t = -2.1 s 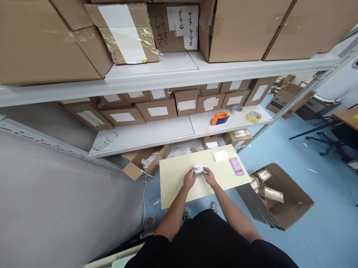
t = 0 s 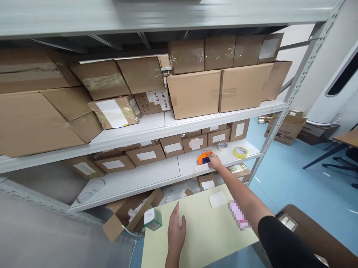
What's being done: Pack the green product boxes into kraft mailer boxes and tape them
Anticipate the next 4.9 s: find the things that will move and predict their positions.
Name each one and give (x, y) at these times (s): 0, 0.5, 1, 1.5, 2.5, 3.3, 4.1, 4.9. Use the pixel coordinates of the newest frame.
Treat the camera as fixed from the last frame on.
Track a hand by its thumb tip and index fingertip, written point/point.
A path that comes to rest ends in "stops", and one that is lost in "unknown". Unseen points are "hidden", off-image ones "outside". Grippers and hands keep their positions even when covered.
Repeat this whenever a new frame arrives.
orange and blue tape dispenser: (205, 158) (204, 167) (217, 181) (219, 199) (223, 217) (226, 224) (231, 223) (231, 223)
left hand: (182, 217)/(178, 202) (190, 219)/(185, 204) (191, 221)/(186, 207) (191, 203)/(186, 192) (196, 230)/(192, 225) (192, 256)/(186, 250) outside unknown
right hand: (209, 163)/(206, 155) (208, 174)/(206, 172) (224, 190)/(221, 190) (228, 209)/(226, 205) (229, 226)/(227, 220) (229, 228)/(229, 226) outside unknown

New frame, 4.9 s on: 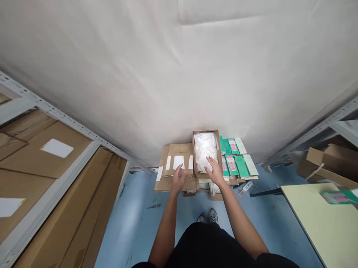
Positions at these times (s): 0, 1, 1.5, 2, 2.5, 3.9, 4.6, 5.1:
kraft mailer box with white labels: (178, 160) (177, 160) (174, 160) (161, 158) (172, 147) (354, 221) outside outside
left hand: (186, 171)/(183, 164) (167, 169)/(167, 167) (162, 169)/(163, 167) (146, 168)/(151, 164) (148, 161)/(156, 155) (299, 190)/(309, 188) (339, 202)/(345, 199) (340, 211)/(351, 211)
right hand: (206, 167)/(205, 158) (183, 177)/(183, 168) (181, 173)/(183, 165) (175, 169)/(183, 164) (183, 163)/(189, 155) outside outside outside

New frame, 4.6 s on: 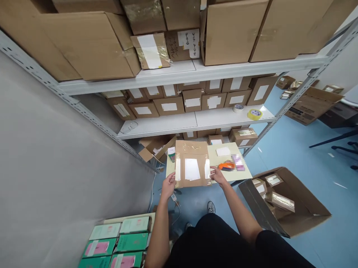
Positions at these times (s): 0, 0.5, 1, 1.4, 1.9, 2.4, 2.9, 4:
left hand: (177, 181)/(176, 173) (185, 174)/(185, 167) (189, 173)/(187, 164) (199, 171)/(193, 163) (184, 157)/(180, 149) (181, 166)/(180, 159) (182, 174)/(179, 169) (184, 168)/(183, 162)
right hand: (210, 177)/(208, 168) (224, 172)/(222, 168) (229, 177)/(227, 170) (204, 180)/(200, 166) (208, 171)/(204, 167) (204, 165)/(202, 158) (203, 166)/(203, 162) (200, 166)/(202, 157)

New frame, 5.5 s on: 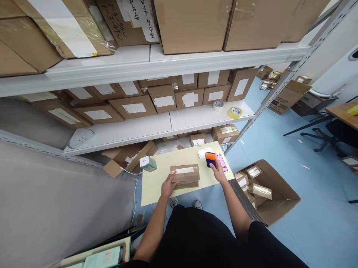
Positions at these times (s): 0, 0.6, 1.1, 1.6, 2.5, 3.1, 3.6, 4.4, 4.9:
orange and blue tape dispenser: (211, 159) (196, 173) (196, 173) (193, 175) (193, 175) (196, 175) (197, 173) (193, 173) (192, 173)
left hand: (178, 183)/(176, 172) (183, 181)/(180, 172) (170, 173)/(170, 171) (165, 170)/(164, 167) (162, 169)/(163, 165) (162, 166)/(163, 168) (165, 167)/(165, 173) (177, 172)/(177, 177) (176, 176)/(174, 171)
right hand: (211, 164)/(211, 160) (195, 176)/(195, 172) (196, 176)/(196, 173) (194, 180)/(193, 173) (193, 180)/(193, 173) (195, 177)/(196, 174) (195, 174)/(201, 175) (192, 175)/(197, 173) (191, 175)/(197, 173)

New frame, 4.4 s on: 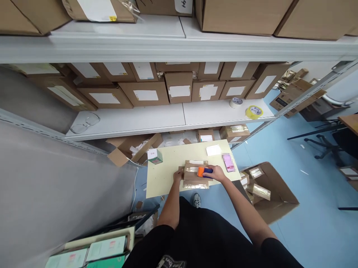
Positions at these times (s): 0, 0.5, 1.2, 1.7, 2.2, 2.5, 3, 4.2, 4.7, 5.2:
orange and blue tape dispenser: (205, 172) (204, 171) (219, 172) (221, 170) (220, 172) (219, 169) (221, 171) stops
kraft mailer box with white labels: (195, 175) (195, 175) (200, 174) (201, 174) (201, 176) (201, 175) (201, 174) (190, 169) (192, 168) (192, 167)
left hand: (185, 167)/(184, 173) (184, 171)/(182, 166) (191, 176)/(190, 163) (192, 176)/(190, 163) (193, 177)/(190, 164) (194, 172)/(191, 164) (194, 168)/(188, 160) (184, 174)/(176, 166) (187, 177)/(175, 167) (187, 166)/(187, 160)
right hand: (203, 173)/(207, 171) (202, 173)/(207, 171) (218, 174)/(226, 172) (221, 172)/(226, 170) (214, 171)/(217, 171) (218, 173)/(220, 172) (207, 172)/(210, 167) (200, 173)/(201, 166) (204, 180)/(204, 166) (204, 168)/(201, 166)

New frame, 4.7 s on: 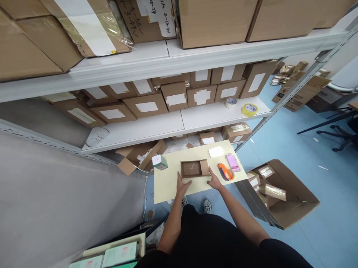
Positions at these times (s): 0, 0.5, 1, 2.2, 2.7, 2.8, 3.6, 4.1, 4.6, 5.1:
kraft mailer box with white labels: (195, 169) (193, 167) (193, 167) (194, 183) (194, 185) (194, 185) (178, 228) outside outside outside
left hand: (191, 179)/(179, 171) (190, 168)/(189, 163) (190, 179)/(188, 174) (190, 198)/(192, 197) (191, 199)/(191, 195) (191, 199)/(191, 195) (177, 253)/(177, 249) outside outside outside
right hand: (209, 181)/(207, 167) (206, 169)/(203, 167) (199, 174)/(195, 173) (203, 173)/(201, 168) (200, 172)/(200, 174) (200, 172)/(200, 174) (173, 214)/(168, 203) outside outside outside

